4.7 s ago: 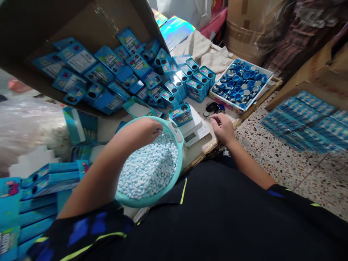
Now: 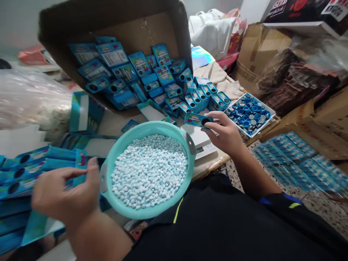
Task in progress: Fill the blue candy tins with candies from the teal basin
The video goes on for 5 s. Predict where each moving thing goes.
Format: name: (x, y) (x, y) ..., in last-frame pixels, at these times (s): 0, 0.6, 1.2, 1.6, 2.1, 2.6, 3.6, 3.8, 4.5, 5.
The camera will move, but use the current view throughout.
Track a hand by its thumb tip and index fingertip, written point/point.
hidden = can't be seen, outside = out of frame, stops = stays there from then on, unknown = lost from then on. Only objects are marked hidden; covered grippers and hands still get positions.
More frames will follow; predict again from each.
blue candy tin: (199, 120) (197, 123) (197, 123) (197, 123) (190, 110) (138, 153) (149, 159) (148, 157) (146, 159) (129, 155)
handful of pale blue candies: hidden hidden hidden hidden hidden hidden (148, 141) (153, 142) (140, 151) hidden
left hand: (106, 160)/(92, 172) (171, 172)/(171, 160) (171, 170)/(169, 159) (170, 168)/(170, 161) (155, 149)/(138, 129) (144, 161)/(133, 152) (151, 168)/(147, 156) (152, 167)/(148, 154) (151, 163)/(146, 151) (140, 160)/(132, 146)
right hand: (203, 129)/(202, 130) (211, 135)/(217, 118) (224, 138)/(224, 131) (224, 137)/(225, 129) (183, 125)/(179, 105) (162, 179)/(157, 153) (134, 144)/(130, 139) (143, 141)/(137, 135) (132, 153)/(136, 153) (134, 157)/(134, 155)

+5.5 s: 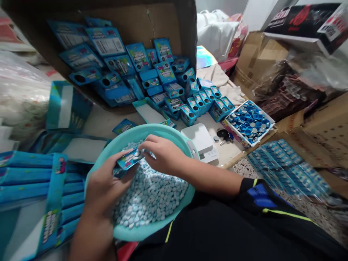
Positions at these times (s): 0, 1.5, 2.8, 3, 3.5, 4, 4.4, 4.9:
blue candy tin: (130, 159) (137, 162) (136, 166) (133, 164) (207, 129) stops
left hand: (137, 164)/(132, 150) (144, 170)/(137, 156) (143, 179)/(127, 163) (135, 179)/(127, 156) (150, 174)/(149, 163) (150, 169)/(145, 164) (149, 166)/(143, 162) (150, 166)/(146, 164)
right hand: (143, 151)/(140, 154) (147, 155)/(142, 160) (133, 180)/(133, 164) (133, 187)/(136, 163) (203, 132)/(210, 127) (225, 143)/(234, 133) (224, 141)/(231, 130) (203, 137)/(206, 128)

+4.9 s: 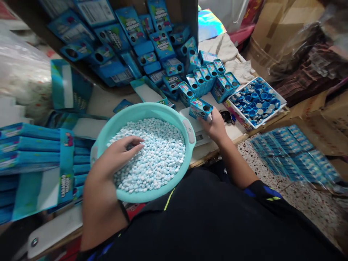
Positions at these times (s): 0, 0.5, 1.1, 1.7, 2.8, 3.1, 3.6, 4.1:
blue candy tin: (201, 110) (166, 125) (167, 130) (203, 108) (202, 111) stops
left hand: (144, 144)/(143, 143) (144, 149)/(145, 148) (145, 149)/(146, 148) (145, 145)/(144, 145) (147, 148)/(145, 144) (147, 151)/(147, 146) (147, 149)/(145, 153) (170, 119)/(168, 122)
right hand: (199, 118)/(203, 108) (179, 131)/(158, 125) (176, 134)/(157, 128) (201, 117)/(210, 109) (215, 122)/(217, 112) (218, 121)/(222, 111) (226, 117)/(227, 111) (231, 113)/(226, 113)

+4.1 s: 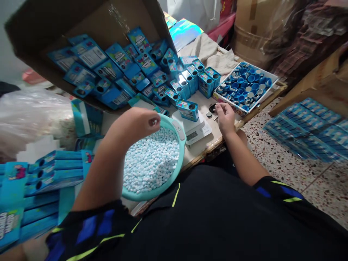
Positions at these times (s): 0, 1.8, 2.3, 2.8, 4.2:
right hand: (218, 105)/(215, 106) (217, 106)/(216, 109) (219, 103)/(218, 107) (219, 104)/(218, 108) (162, 165)/(160, 159)

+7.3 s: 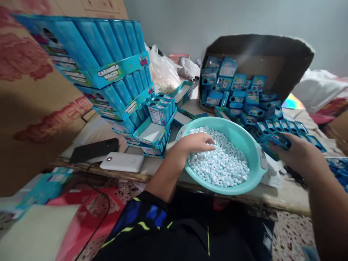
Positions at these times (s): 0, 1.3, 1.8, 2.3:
blue candy tin: (276, 146) (285, 146) stops
right hand: (271, 142)/(277, 137) (318, 190)/(310, 184) (308, 191)/(303, 184) (285, 166)/(308, 155)

